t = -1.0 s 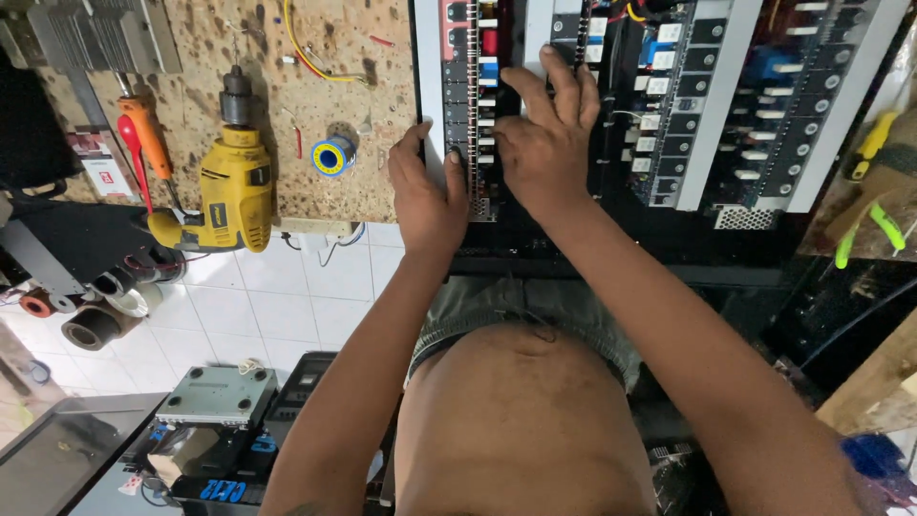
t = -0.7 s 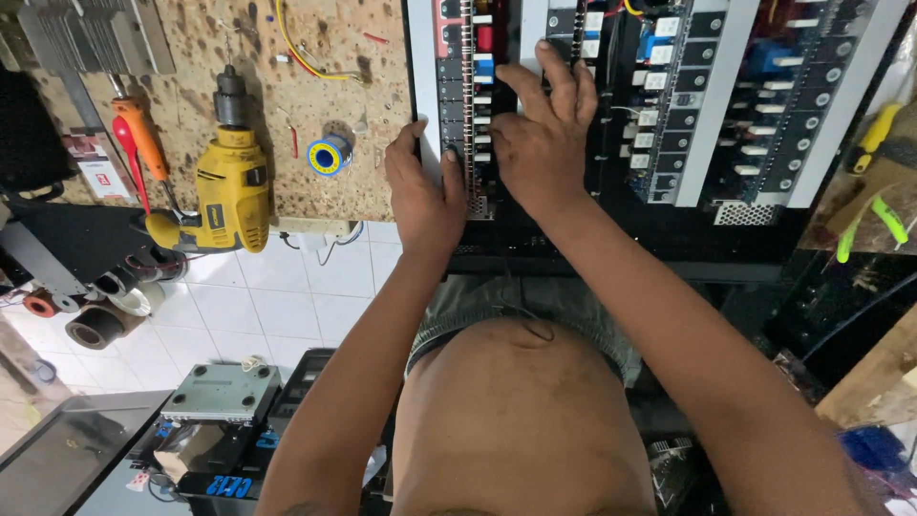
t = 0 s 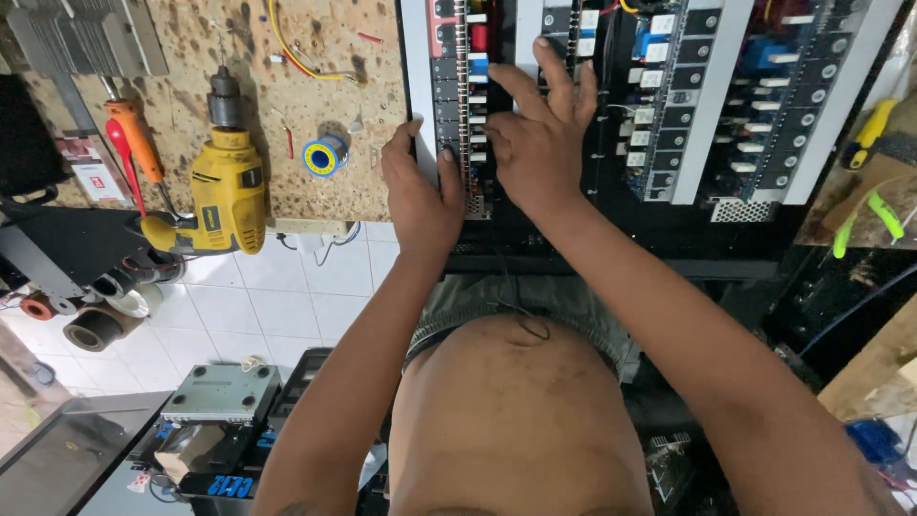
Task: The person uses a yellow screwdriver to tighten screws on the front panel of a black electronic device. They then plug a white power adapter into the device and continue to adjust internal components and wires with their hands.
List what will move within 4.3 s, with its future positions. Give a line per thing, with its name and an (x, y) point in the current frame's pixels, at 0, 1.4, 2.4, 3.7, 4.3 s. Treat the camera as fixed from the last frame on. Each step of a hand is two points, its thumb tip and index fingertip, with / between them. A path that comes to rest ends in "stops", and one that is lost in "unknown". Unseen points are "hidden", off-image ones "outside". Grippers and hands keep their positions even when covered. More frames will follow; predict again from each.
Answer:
right hand: (494, 112)/(491, 139) (496, 149)/(479, 134) (496, 126)/(493, 147) (575, 212)/(572, 203) (547, 201)/(559, 222)

